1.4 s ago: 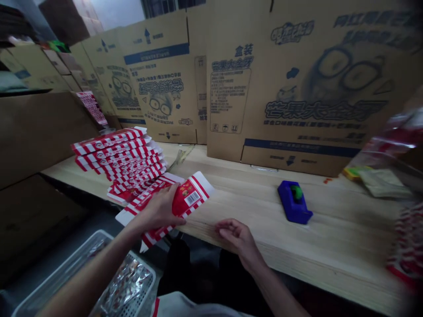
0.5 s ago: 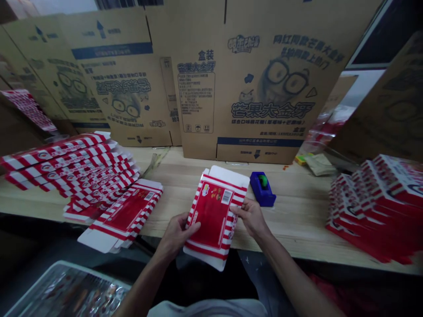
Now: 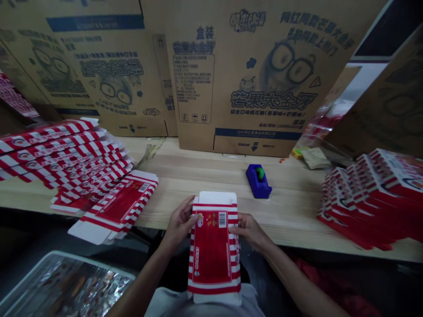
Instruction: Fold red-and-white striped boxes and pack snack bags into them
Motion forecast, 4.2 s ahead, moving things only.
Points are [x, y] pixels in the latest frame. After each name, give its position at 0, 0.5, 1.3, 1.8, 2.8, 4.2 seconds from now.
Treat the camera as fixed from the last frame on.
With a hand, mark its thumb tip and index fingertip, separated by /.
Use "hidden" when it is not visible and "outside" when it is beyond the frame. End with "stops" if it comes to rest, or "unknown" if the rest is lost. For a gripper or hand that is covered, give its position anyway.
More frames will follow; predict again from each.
red-and-white striped box: [214, 249] [216, 258] [215, 261] [215, 264] [215, 262] [189, 248]
left hand: [200, 216]/[196, 197] [201, 219]/[205, 224] [201, 222]/[202, 215] [204, 225]/[205, 228] [202, 228]/[202, 229] [201, 200]/[200, 203]
right hand: [230, 228]/[225, 219] [233, 218]/[229, 219] [230, 221]/[225, 220] [227, 228]/[226, 225] [228, 230]/[229, 230] [268, 197]/[267, 202]

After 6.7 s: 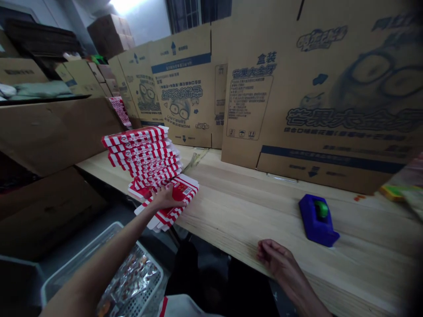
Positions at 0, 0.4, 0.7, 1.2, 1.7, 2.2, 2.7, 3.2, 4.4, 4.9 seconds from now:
red-and-white striped box: [173, 197] [172, 198] [196, 213] [241, 242] [254, 241] [250, 284] [252, 294] [251, 297] [251, 300] [253, 300]
left hand: [186, 203]/[172, 185] [183, 205]/[173, 183] [204, 224]/[199, 190] [242, 237]/[235, 215] [240, 245]/[241, 249] [242, 242]/[240, 222] [240, 242]/[241, 246] [239, 244]/[240, 237] [242, 252]/[242, 253] [242, 251]/[244, 255]
right hand: [264, 245]/[261, 246] [257, 247]/[257, 251] [233, 238]/[230, 230] [256, 243]/[254, 237] [274, 236]/[272, 230] [275, 268]/[273, 251] [277, 256]/[274, 254] [274, 257]/[273, 255] [275, 266]/[277, 267] [336, 227]/[335, 230]

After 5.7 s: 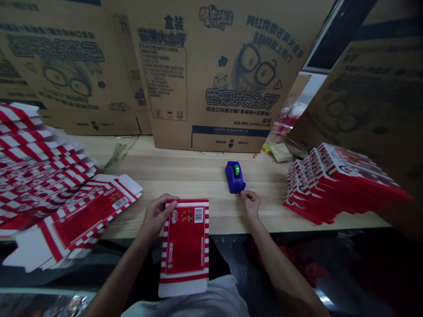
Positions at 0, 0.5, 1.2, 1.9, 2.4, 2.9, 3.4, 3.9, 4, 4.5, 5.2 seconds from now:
red-and-white striped box: [186, 245] [165, 268] [174, 264] [18, 189] outside outside stops
red-and-white striped box: [81, 220] [81, 220] [81, 220] [81, 220] [81, 220] [90, 214] [142, 222] [186, 231] [189, 228] [192, 248] [196, 258]
left hand: [179, 204]/[180, 204] [191, 214]/[189, 217] [184, 234]/[195, 222] unknown
right hand: [241, 189]/[240, 195] [192, 224]/[202, 225] [203, 238]/[197, 236] [203, 204]/[203, 205] [202, 208]/[202, 209] [197, 216]/[199, 218] [162, 227]/[163, 211] [199, 215]/[199, 207] [203, 211]/[203, 203] [204, 227]/[202, 218] [210, 217]/[208, 207]

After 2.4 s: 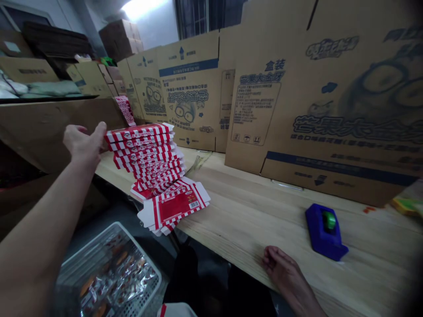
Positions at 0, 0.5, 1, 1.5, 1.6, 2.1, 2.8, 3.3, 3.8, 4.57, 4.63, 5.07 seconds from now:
red-and-white striped box: [175, 205] [176, 205] [213, 233] [251, 267] [254, 266] [253, 292] [256, 310] [257, 314] [258, 313] outside stops
left hand: [108, 131]/[92, 134] [186, 219]/[186, 189] [217, 243]/[209, 203] [244, 243]/[242, 242] [246, 251]/[245, 250] [242, 246]/[238, 226] [245, 249]/[240, 241] [244, 253]/[246, 249] [247, 252]/[247, 255] [247, 260]/[245, 263] [247, 259]/[247, 263] [251, 260]/[248, 264]
right hand: [271, 251]/[269, 251] [264, 257]/[264, 259] [230, 249]/[230, 231] [268, 257]/[268, 247] [274, 255]/[273, 245] [271, 276]/[267, 262] [281, 268]/[277, 252] [284, 275]/[273, 264] [282, 269]/[278, 261] [282, 282]/[279, 278] [285, 280]/[281, 272] [336, 236]/[336, 242]

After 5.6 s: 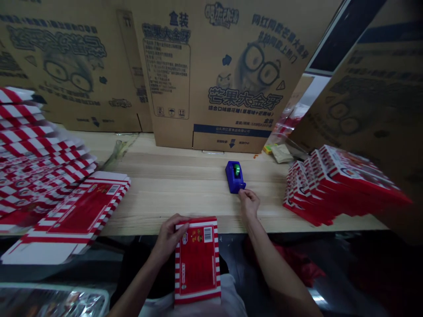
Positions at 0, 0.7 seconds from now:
red-and-white striped box: [197, 260] [165, 266]
left hand: [189, 224]/[192, 222] [188, 215]/[190, 217]

